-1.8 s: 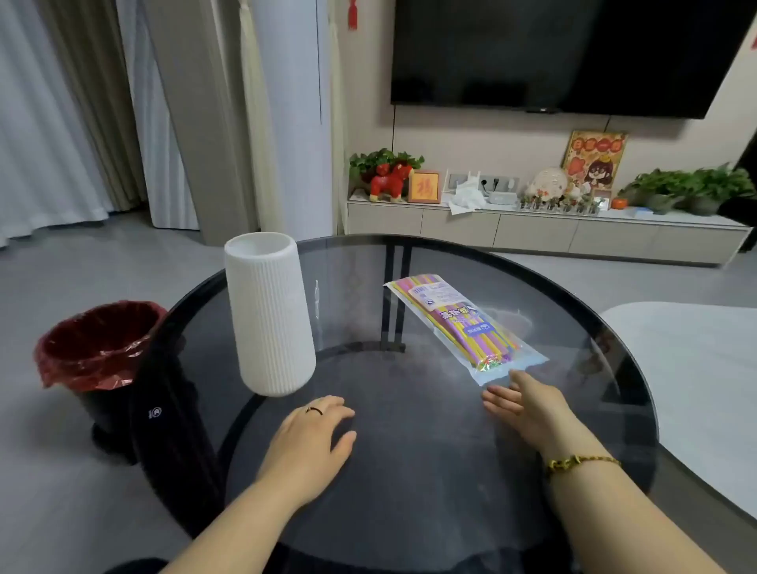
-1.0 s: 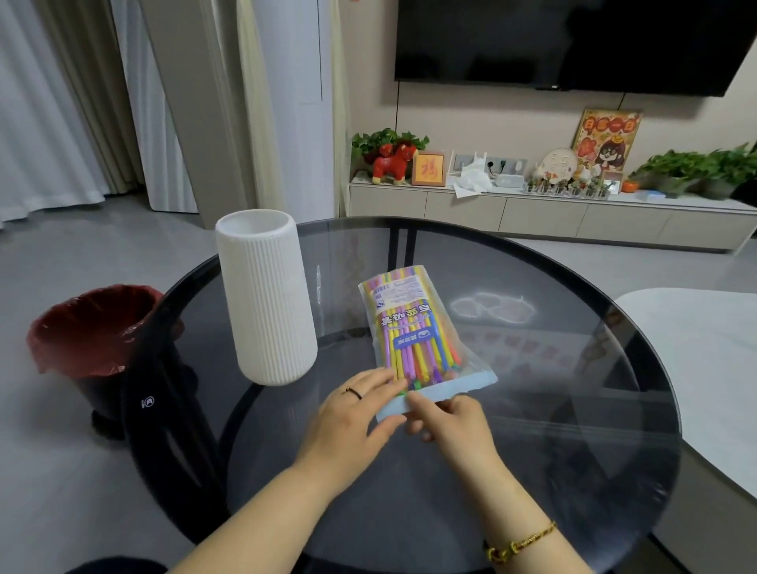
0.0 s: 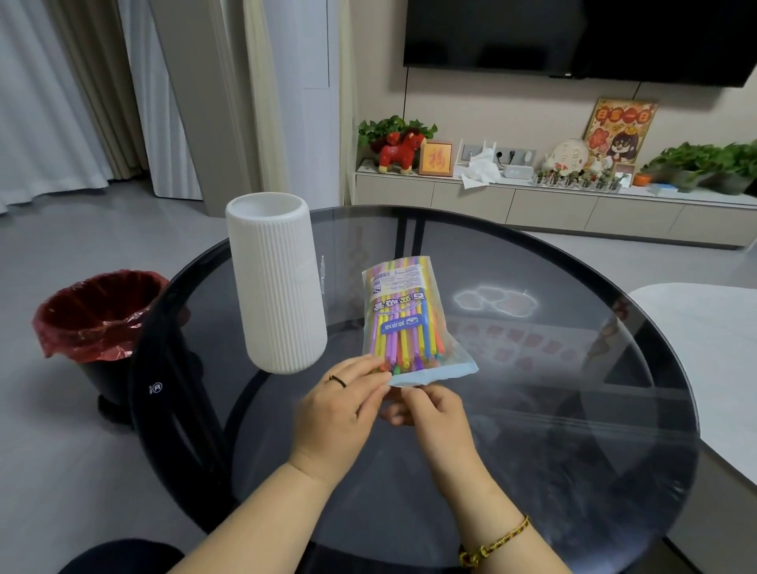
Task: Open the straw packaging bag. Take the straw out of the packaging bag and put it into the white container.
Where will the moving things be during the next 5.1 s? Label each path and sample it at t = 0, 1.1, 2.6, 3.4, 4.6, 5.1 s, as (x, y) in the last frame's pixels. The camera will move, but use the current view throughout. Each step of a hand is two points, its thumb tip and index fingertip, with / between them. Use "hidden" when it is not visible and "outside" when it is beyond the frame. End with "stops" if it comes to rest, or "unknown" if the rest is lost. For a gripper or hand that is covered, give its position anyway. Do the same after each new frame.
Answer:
clear plastic straw bag: (406, 322) (403, 320) (432, 299) (420, 317) (398, 325) (398, 327)
bunch of yellow and purple straws: hidden hidden hidden hidden (448, 364) (460, 377)
left hand: (380, 394)/(384, 376) (360, 371)/(360, 382) (446, 293)/(466, 307) (438, 338)/(443, 347) (419, 366)/(421, 333) (420, 367)/(422, 334)
right hand: (396, 383)/(379, 388) (388, 389)/(390, 427) (475, 366)/(462, 342) (504, 361)/(494, 347) (471, 389)/(491, 424) (472, 391)/(477, 404)

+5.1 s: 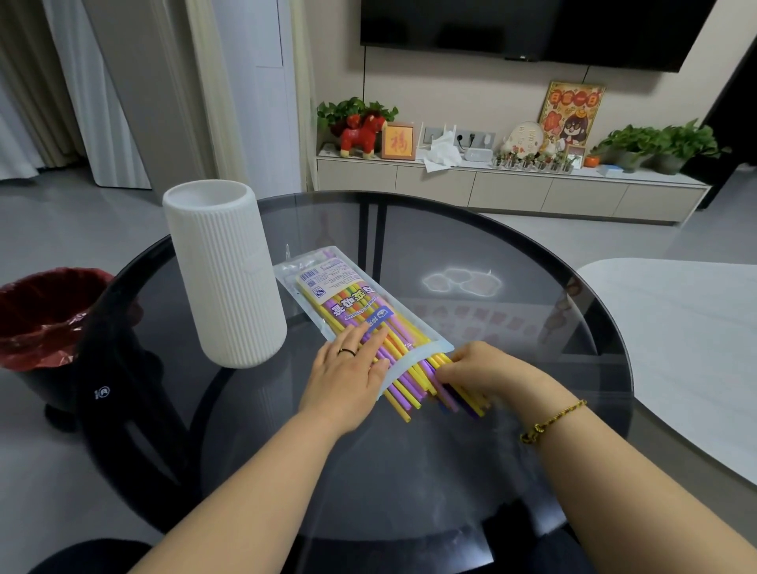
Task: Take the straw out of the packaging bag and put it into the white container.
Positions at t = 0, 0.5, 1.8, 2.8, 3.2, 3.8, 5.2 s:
clear plastic straw bag: (357, 314) (358, 312) (358, 305) (219, 264) stops
bunch of yellow and purple straws: (420, 359) (449, 369) (556, 385) (429, 331) (334, 298) (288, 317) (228, 98)
left hand: (381, 352)/(382, 319) (385, 354)/(381, 318) (382, 345)/(377, 310) (387, 350)/(395, 342) (361, 349)/(346, 372) (330, 385)/(330, 394) (260, 242)/(199, 180)
right hand: (431, 371)/(436, 383) (472, 404)/(470, 405) (595, 426)/(605, 439) (478, 342)/(487, 313) (296, 272)/(300, 241) (243, 304)/(237, 312) (208, 106)/(193, 110)

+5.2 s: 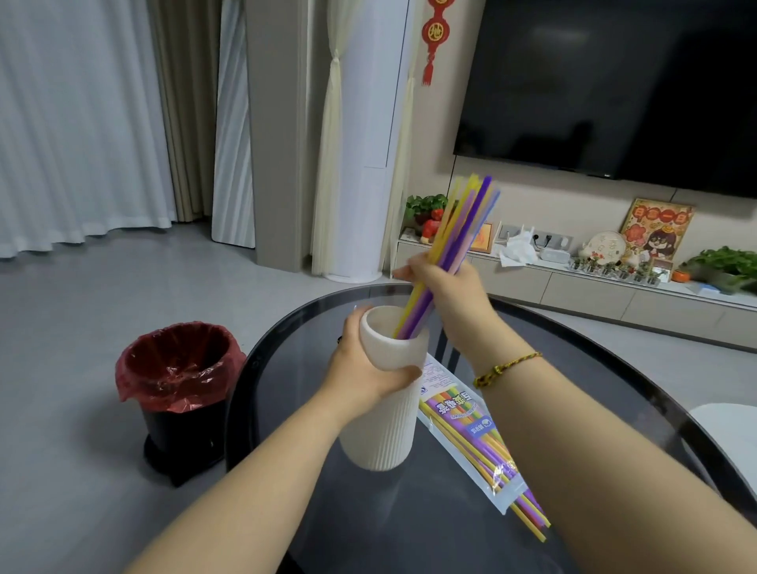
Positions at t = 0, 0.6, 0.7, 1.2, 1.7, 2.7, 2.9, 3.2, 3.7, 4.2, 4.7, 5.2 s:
clear plastic straw bag: (459, 423) (459, 423) (459, 423) (459, 423) (516, 436) (504, 435) (499, 436) (503, 440) (490, 455) stops
bunch of yellow and purple straws: (440, 267) (406, 304) stops
bunch of yellow, green, orange and blue straws: hidden hidden hidden hidden (512, 463) (590, 506) (658, 546) outside (635, 528) (536, 455) (485, 432) (460, 447)
left hand: (421, 365)/(375, 302) (420, 366)/(375, 307) (418, 368)/(373, 310) (442, 474)/(449, 457) (496, 492)/(493, 449) (493, 491)/(483, 445) (494, 493)/(483, 446) (490, 488)/(477, 444) outside/(604, 466) (492, 485)/(499, 471) (516, 466)/(506, 498) (489, 495)/(487, 510)
right hand: (407, 260)/(403, 266) (394, 304)/(396, 298) (410, 303)/(413, 292) (539, 422)/(540, 411) (532, 517)/(541, 508) outside outside outside outside (620, 469)/(589, 362) (463, 399)/(478, 427) (431, 431)/(439, 447)

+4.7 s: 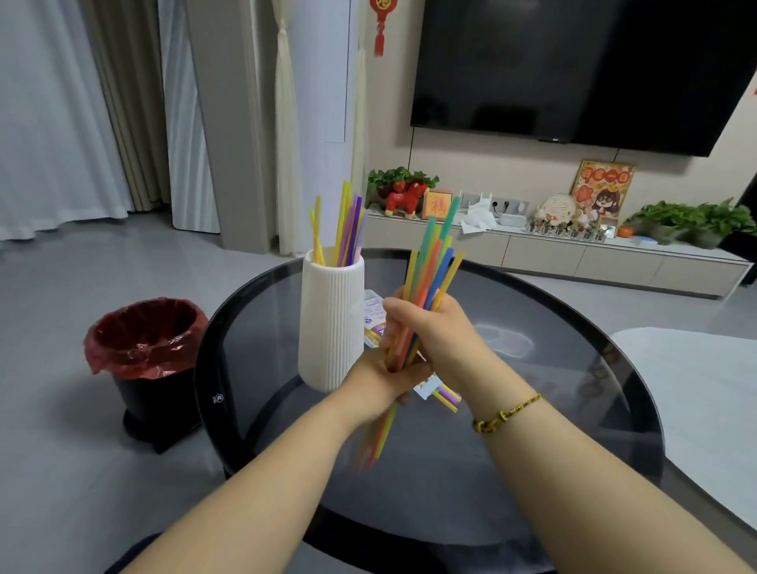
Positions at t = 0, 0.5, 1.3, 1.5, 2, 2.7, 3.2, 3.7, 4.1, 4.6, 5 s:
bunch of yellow, green, orange and blue straws: (408, 337) (392, 356) (464, 179) (461, 143) (366, 205) (347, 239) stops
bunch of purple, orange and pink straws: hidden hidden hidden hidden hidden hidden hidden (424, 365) (454, 380) (533, 416) (553, 414)
left hand: (430, 357)/(418, 377) (414, 387)/(409, 394) (309, 282)/(300, 256) (347, 299)/(285, 239) (361, 284)/(315, 234) (347, 297)/(300, 253) (411, 391)/(412, 359) (412, 400)/(414, 371) (410, 400)/(412, 370) (411, 401)/(412, 371) (525, 429)/(526, 350)
right hand: (379, 302)/(387, 317) (359, 335)/(362, 341) (431, 157)/(430, 155) (436, 109)/(435, 105) (334, 204)/(333, 190) (389, 208)/(388, 190) (466, 363)/(473, 360) (439, 379)/(446, 383) (482, 410)/(493, 427) (581, 456)/(601, 474) (602, 435)/(630, 454)

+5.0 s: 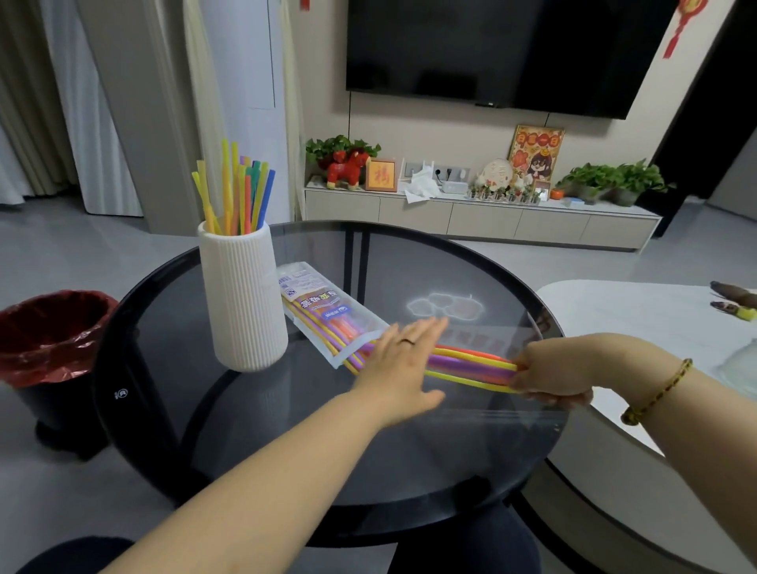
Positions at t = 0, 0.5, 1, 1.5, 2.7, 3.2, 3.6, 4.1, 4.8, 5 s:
bunch of purple, orange and pink straws: (467, 367) (471, 328) (410, 243) (274, 274) (269, 295) (319, 133) (290, 92) (260, 173) (246, 201) (246, 201)
left hand: (444, 384)/(443, 308) (468, 328)/(468, 326) (428, 247)/(419, 261) (307, 288)/(297, 300) (295, 328)/(286, 341) (210, 284)/(185, 243) (269, 266)/(189, 197) (271, 255)/(203, 197) (259, 280)/(207, 231) (239, 328)/(224, 309)
right hand: (511, 381)/(532, 396) (515, 320)/(544, 331) (459, 157)/(423, 153) (232, 212)/(232, 241) (223, 289)/(218, 289) (284, 108)/(279, 113) (265, 68)/(252, 63) (225, 176)/(230, 167) (274, 181)/(297, 167) (339, 253)/(352, 247)

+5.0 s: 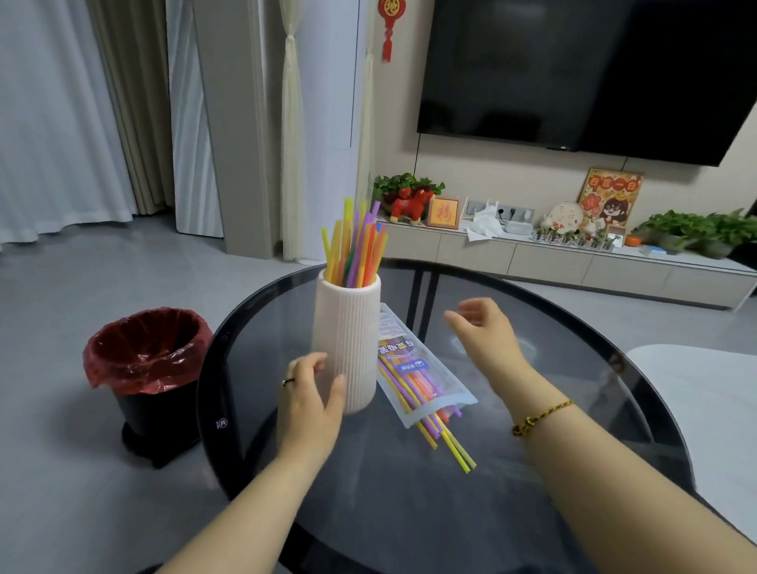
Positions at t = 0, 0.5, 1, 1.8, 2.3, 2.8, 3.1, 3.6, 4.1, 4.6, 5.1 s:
bunch of green, purple, yellow and orange straws: hidden (429, 411) (422, 399) (438, 405) (498, 426) (601, 417) (535, 386) (473, 371) (433, 347) (419, 354) (410, 376)
left hand: (339, 376)/(325, 355) (394, 421)/(407, 386) (395, 422)/(407, 383) (424, 434)/(433, 393) (421, 432)/(427, 394) (412, 395)/(422, 367) (519, 411)/(498, 345) (458, 400)/(457, 421) (447, 382)/(444, 405) (446, 396)/(447, 398) (436, 390)/(436, 403)
right hand: (443, 311)/(451, 304) (420, 441)/(439, 418) (456, 426)/(445, 412) (465, 436)/(466, 417) (543, 456)/(537, 458) (658, 426)/(649, 431) (589, 365)/(579, 379) (499, 329)/(493, 340) (458, 292)/(458, 283) (380, 293)/(394, 317) (389, 305)/(393, 317)

